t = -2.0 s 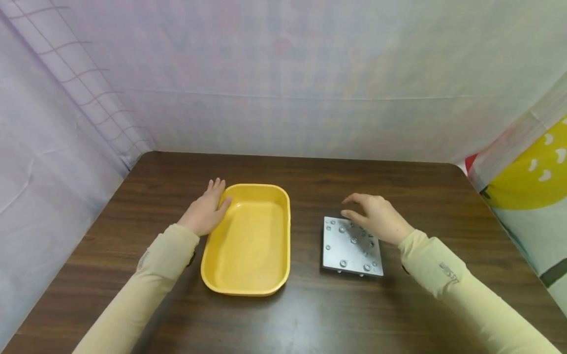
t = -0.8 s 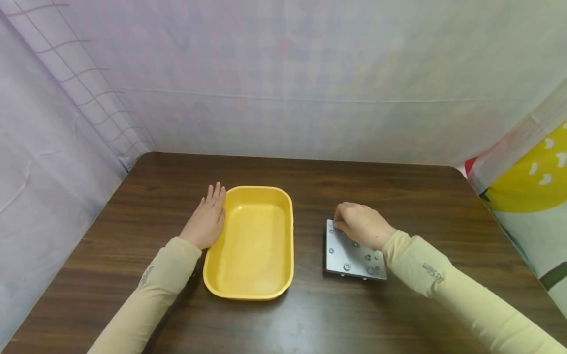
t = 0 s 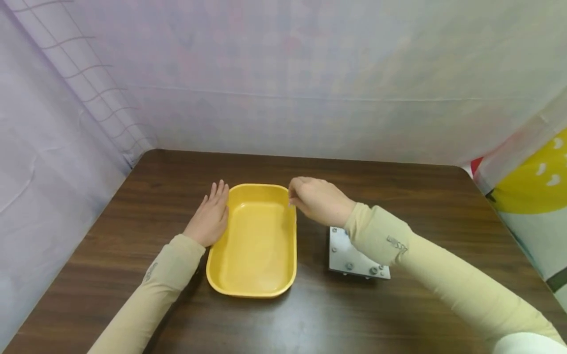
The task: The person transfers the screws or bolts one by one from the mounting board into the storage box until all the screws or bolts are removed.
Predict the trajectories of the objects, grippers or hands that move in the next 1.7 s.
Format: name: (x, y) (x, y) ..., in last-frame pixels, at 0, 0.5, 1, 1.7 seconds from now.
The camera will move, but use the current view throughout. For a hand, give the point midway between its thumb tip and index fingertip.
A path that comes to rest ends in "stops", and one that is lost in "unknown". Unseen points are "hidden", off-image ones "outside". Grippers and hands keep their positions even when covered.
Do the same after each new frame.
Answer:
long thin silver bolt: (290, 204) (266, 207) (268, 229) (268, 229)
right hand: (299, 200) (275, 204) (268, 210) (297, 196)

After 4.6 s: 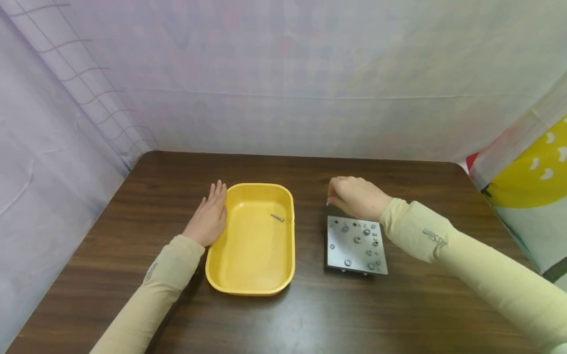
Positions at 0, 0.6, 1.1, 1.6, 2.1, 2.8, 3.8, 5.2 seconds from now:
short silver bolt: (328, 204) (293, 199) (275, 203) (264, 218) stops
short silver bolt: (332, 227) (332, 227) (332, 227) (332, 227) (332, 227) (332, 227) (332, 228) (315, 213)
right hand: (337, 199) (302, 193) (285, 198) (272, 198) (279, 196) (328, 202) (338, 225) (324, 207)

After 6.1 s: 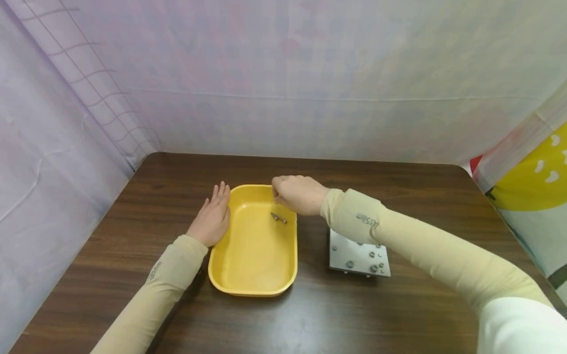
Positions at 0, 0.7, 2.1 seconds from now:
short silver bolt: (276, 202) (267, 222) (267, 222)
right hand: (284, 198) (266, 210) (342, 203)

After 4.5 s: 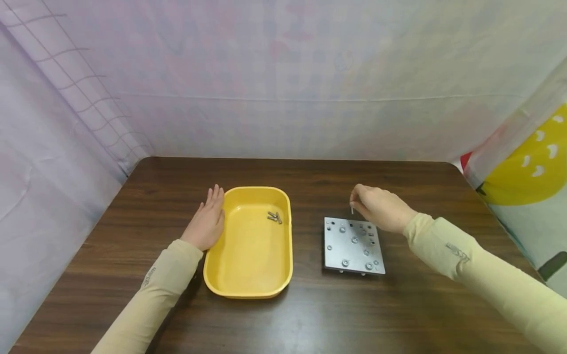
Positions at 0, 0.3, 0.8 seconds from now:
long thin silver bolt: (352, 209) (333, 205) (298, 204)
right hand: (358, 202) (339, 198) (307, 198)

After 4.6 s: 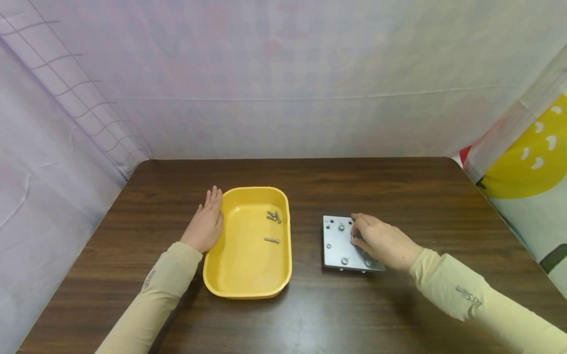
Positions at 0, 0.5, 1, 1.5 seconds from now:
thick silver bolt: (353, 239) (352, 237) (338, 225) (299, 211)
right hand: (359, 236) (359, 231) (346, 217) (310, 205)

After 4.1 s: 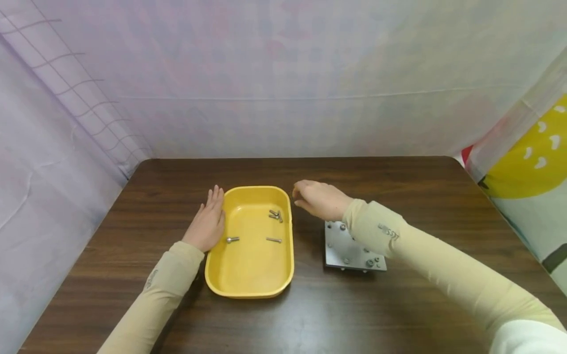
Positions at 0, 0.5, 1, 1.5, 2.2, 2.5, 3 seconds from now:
long thin silver bolt: (331, 247) (331, 247) (331, 247) (331, 246) (330, 245) (326, 235) (304, 218)

